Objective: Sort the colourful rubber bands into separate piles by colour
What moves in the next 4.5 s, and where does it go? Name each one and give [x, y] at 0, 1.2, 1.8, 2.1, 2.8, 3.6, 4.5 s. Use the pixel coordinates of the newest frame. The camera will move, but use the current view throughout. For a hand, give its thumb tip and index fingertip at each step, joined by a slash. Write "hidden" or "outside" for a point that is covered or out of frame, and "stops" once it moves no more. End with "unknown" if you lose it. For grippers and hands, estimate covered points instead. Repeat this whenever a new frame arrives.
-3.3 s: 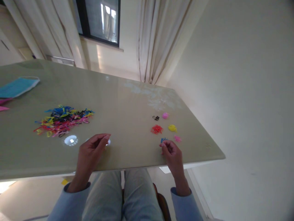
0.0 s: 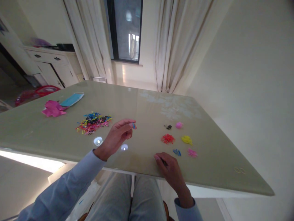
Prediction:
blue rubber band: [134, 125] [175, 149] hidden hidden hidden hidden hidden
left hand: [134, 125]/[135, 122] [176, 148]/[178, 150] [152, 145]/[152, 145] [131, 145]/[132, 145] [114, 133]/[117, 134] [110, 131]/[115, 132] [109, 133]/[112, 132]
right hand: [157, 156]/[155, 160] [154, 166]/[155, 173] [154, 163]/[153, 168] [155, 159]/[154, 164] [115, 119]/[115, 118] [107, 116]/[109, 114] [125, 111]/[127, 113]

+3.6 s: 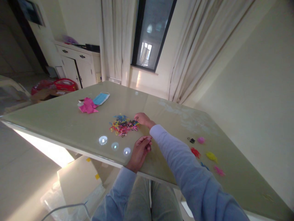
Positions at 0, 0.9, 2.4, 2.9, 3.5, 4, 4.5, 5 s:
blue rubber band: hidden [159, 118] [206, 167] hidden hidden hidden hidden hidden
blue rubber band: hidden hidden hidden hidden hidden hidden [162, 122] [191, 142]
left hand: [151, 138]/[152, 138] [149, 139]/[149, 138] [151, 143]/[150, 140] [153, 143]/[153, 142] [113, 115]/[114, 114] [114, 115]/[114, 117] [163, 123]/[160, 125] [194, 143]/[187, 144]
right hand: [133, 120]/[134, 118] [160, 120]/[159, 122] [210, 169]/[206, 167] [184, 164]/[193, 177] [186, 166]/[195, 177] [186, 166]/[193, 177] [187, 166]/[195, 179] [187, 166]/[196, 181]

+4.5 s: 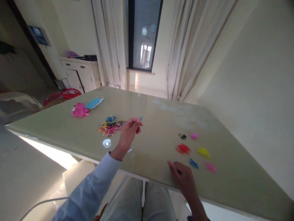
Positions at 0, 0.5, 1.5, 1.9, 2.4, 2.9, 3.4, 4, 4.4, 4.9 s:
blue rubber band: [141, 118] [168, 136] [196, 164] hidden hidden hidden hidden hidden hidden hidden
left hand: [140, 120]/[140, 122] [169, 137]/[166, 139] [198, 160]/[195, 163] [181, 153]/[179, 157] [146, 148]/[145, 152] [145, 147]/[144, 151] [145, 147]/[144, 152] [143, 143]/[143, 149] [143, 144]/[144, 149] [141, 145]/[142, 150]
right hand: [170, 162]/[178, 175] [170, 162]/[178, 177] [175, 168]/[183, 186] [176, 165]/[180, 184] [172, 164]/[178, 183] [177, 167]/[179, 176] [181, 164]/[181, 165] [132, 128]/[130, 126] [127, 122]/[124, 120] [126, 122]/[124, 123]

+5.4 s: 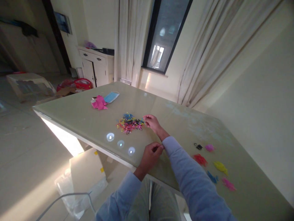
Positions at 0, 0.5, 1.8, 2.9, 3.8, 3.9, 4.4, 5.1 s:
blue rubber band: [143, 118] [157, 123] [217, 176] hidden hidden hidden hidden hidden
blue rubber band: hidden hidden hidden hidden hidden hidden [130, 115] [182, 141]
left hand: [163, 146]/[162, 151] [163, 146]/[162, 151] [162, 149]/[160, 150] [159, 142]/[157, 145] [122, 115]/[122, 116] [122, 115]/[122, 116] [131, 115]/[129, 117] [185, 145]/[179, 148]
right hand: [143, 118]/[142, 118] [160, 125]/[160, 124] [220, 179]/[217, 178] [193, 173]/[188, 172] stops

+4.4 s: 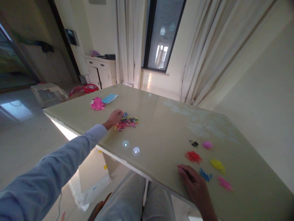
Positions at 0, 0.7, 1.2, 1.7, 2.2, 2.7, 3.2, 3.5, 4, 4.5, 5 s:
blue rubber band: [124, 114] [165, 136] [210, 165] [205, 173] hidden hidden hidden hidden hidden hidden hidden
left hand: [125, 113]/[123, 116] [165, 138]/[163, 142] [206, 163]/[206, 164] [202, 169]/[203, 172] [183, 167]/[186, 169] [144, 149]/[147, 150] [148, 153]/[150, 154] stops
right hand: [180, 169]/[178, 168] [181, 170]/[177, 169] [173, 181]/[172, 186] [172, 191]/[182, 204] [174, 187]/[175, 197] [177, 169]/[174, 175] [145, 129]/[143, 127] [142, 120]/[139, 120] [140, 120]/[138, 122] [139, 120]/[138, 122] [147, 121]/[145, 123]

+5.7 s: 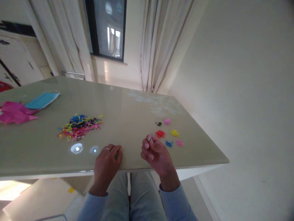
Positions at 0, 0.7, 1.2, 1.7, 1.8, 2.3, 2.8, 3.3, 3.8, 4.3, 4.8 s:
blue rubber band: [152, 136] [174, 142] [171, 144] hidden hidden hidden hidden hidden hidden hidden hidden
left hand: [120, 149]/[121, 148] [120, 149]/[120, 148] [120, 149]/[120, 148] [120, 149]/[120, 148] [120, 149]/[119, 148] [119, 150]/[120, 150] [71, 125]/[74, 123] [65, 119]/[68, 119] [68, 119]/[71, 119] [68, 119]/[71, 117] [65, 119]/[67, 119]
right hand: [150, 142]/[150, 142] [177, 142]/[176, 144] [174, 144]/[171, 144] [174, 145]/[171, 143] [174, 145]/[170, 143] [176, 147]/[174, 145] [176, 147]/[175, 145] [175, 148]/[174, 146] stops

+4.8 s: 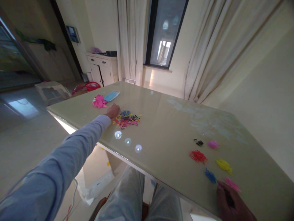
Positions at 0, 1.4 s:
left hand: [119, 111]/[120, 112] [196, 155]/[189, 148]

